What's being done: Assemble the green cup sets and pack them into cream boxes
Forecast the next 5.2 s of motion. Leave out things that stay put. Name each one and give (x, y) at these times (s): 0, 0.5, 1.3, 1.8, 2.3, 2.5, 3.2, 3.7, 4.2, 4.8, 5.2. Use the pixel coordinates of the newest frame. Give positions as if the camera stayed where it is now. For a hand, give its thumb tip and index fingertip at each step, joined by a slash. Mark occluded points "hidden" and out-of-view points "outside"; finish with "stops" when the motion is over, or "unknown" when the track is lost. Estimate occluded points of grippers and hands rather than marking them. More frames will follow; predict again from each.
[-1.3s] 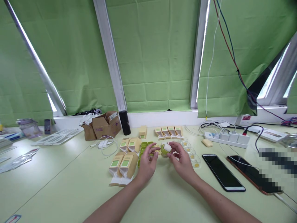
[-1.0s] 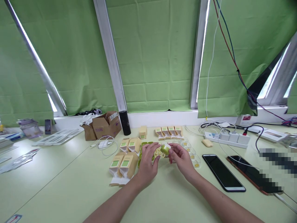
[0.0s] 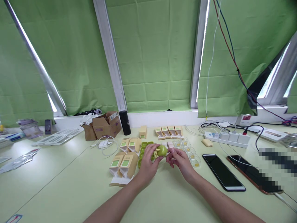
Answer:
green lid with white insert: (162, 151) (158, 147) (155, 147) (156, 147) (155, 147) (155, 147) (155, 147) (154, 147) (155, 147) (157, 147) (158, 149)
clear plastic cup: hidden hidden hidden (165, 167) (163, 168) (163, 169) (167, 155) (167, 152) (167, 152) (166, 153) (165, 153)
left hand: (161, 156)/(160, 146) (160, 149)/(158, 145) (154, 146)/(157, 147) (154, 146)/(157, 149) (153, 146)/(157, 148) (153, 146)/(156, 148) (153, 146)/(156, 147) (153, 146)/(157, 148) (153, 146)/(157, 148) (156, 147)/(157, 147) (160, 150)/(159, 146)
right hand: (171, 148)/(167, 153) (170, 148)/(168, 152) (190, 165)/(187, 165) (171, 172)/(168, 172) (171, 177)/(162, 161) (172, 177)/(161, 162) (170, 157)/(165, 147) (171, 152)/(169, 149) (172, 150)/(170, 146) (166, 156)/(169, 147) (167, 155)/(169, 146)

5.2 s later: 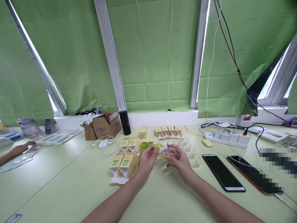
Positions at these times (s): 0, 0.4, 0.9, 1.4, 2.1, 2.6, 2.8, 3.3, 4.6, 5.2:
green lid with white insert: (158, 149) (159, 149) (160, 150) (161, 151) (162, 152) (164, 152) (164, 152) (165, 149) (166, 148) (163, 151)
left hand: (160, 150)/(159, 146) (161, 151)/(159, 146) (162, 153)/(160, 147) (163, 155)/(160, 147) (162, 154)/(160, 147) (164, 157)/(161, 147) (164, 157)/(161, 148) (165, 157)/(160, 145) (163, 155)/(159, 144) (164, 158)/(161, 146)
right hand: (167, 155)/(169, 147) (167, 156)/(169, 147) (166, 156)/(168, 147) (164, 159)/(166, 150) (163, 160)/(165, 149) (166, 156)/(167, 147) (166, 156)/(166, 149) (170, 152)/(167, 145) (171, 151)/(172, 143) (165, 157)/(172, 143)

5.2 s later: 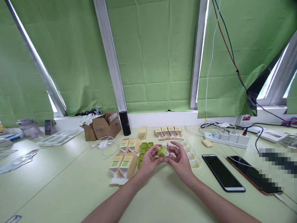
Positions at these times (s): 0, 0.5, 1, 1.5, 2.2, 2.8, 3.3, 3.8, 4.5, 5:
green lid with white insert: (162, 151) (162, 151) (164, 161) (166, 165) stops
clear plastic cup: (165, 154) (164, 153) (164, 166) (166, 170) stops
cream cardboard box: (158, 132) (158, 132) (158, 132) (158, 132) (158, 132) (158, 132) (151, 129) (161, 134) (170, 139) (169, 142)
left hand: (164, 158)/(161, 147) (163, 159)/(160, 146) (165, 169)/(163, 158) (168, 175)/(166, 164) (157, 145)/(161, 143) (158, 146)/(163, 144) (152, 135)/(156, 129) (157, 161)/(165, 148) (159, 164)/(163, 152) (164, 151)/(162, 139)
right hand: (165, 158)/(171, 143) (176, 149)/(176, 142) (179, 146)/(179, 141) (178, 146)/(177, 142) (178, 146)/(176, 143) (178, 146)/(176, 144) (178, 146)/(176, 143) (174, 143)/(173, 140) (173, 146)/(173, 138) (171, 151)/(169, 142)

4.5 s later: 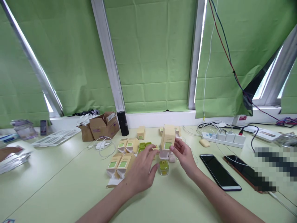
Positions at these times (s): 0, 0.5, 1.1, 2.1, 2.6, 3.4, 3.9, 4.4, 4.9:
cream cardboard box: (168, 139) (166, 142) (159, 154) (151, 146) (156, 144) (158, 145) (160, 146) stops
left hand: (157, 164)/(160, 153) (162, 151)/(159, 139) (159, 158)/(156, 147) (154, 152)/(150, 141) (153, 148)/(149, 139) (155, 147)/(151, 147) (156, 153)/(152, 143) (158, 155)/(158, 146) (157, 153)/(158, 147)
right hand: (170, 146)/(170, 138) (169, 151)/(166, 142) (171, 157)/(165, 146) (171, 153)/(169, 143) (170, 156)/(167, 145) (168, 158)/(162, 148) (169, 154)/(165, 145) (168, 155)/(164, 146) (167, 156)/(163, 147)

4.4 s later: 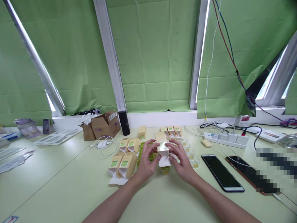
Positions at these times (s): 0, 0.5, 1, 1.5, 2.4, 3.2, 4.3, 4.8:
left hand: (160, 155)/(160, 145) (159, 153)/(160, 147) (158, 154)/(160, 147) (161, 155)/(161, 147) (166, 164)/(162, 144) unknown

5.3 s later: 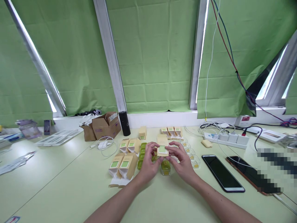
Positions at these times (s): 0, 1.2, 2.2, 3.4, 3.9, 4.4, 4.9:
green lid with white insert: (166, 165) (166, 165) (166, 165) (167, 161) (175, 146) (178, 144) (178, 144)
clear plastic cup: (166, 172) (166, 172) (166, 172) (167, 166) (174, 151) (177, 149) (177, 149)
cream cardboard box: (162, 147) (162, 147) (158, 143) (156, 148) (160, 153) (165, 162) (165, 163)
left hand: (163, 156)/(159, 147) (163, 154)/(159, 148) (158, 150)/(154, 142) (155, 153)/(153, 145) (158, 158)/(156, 147) (161, 168)/(162, 159) (161, 164)/(160, 151)
right hand: (168, 156)/(165, 148) (168, 155)/(165, 149) (166, 163)/(162, 148) (168, 167)/(168, 161) (174, 150)/(176, 146) (176, 148)/(179, 144) (177, 147)/(180, 144)

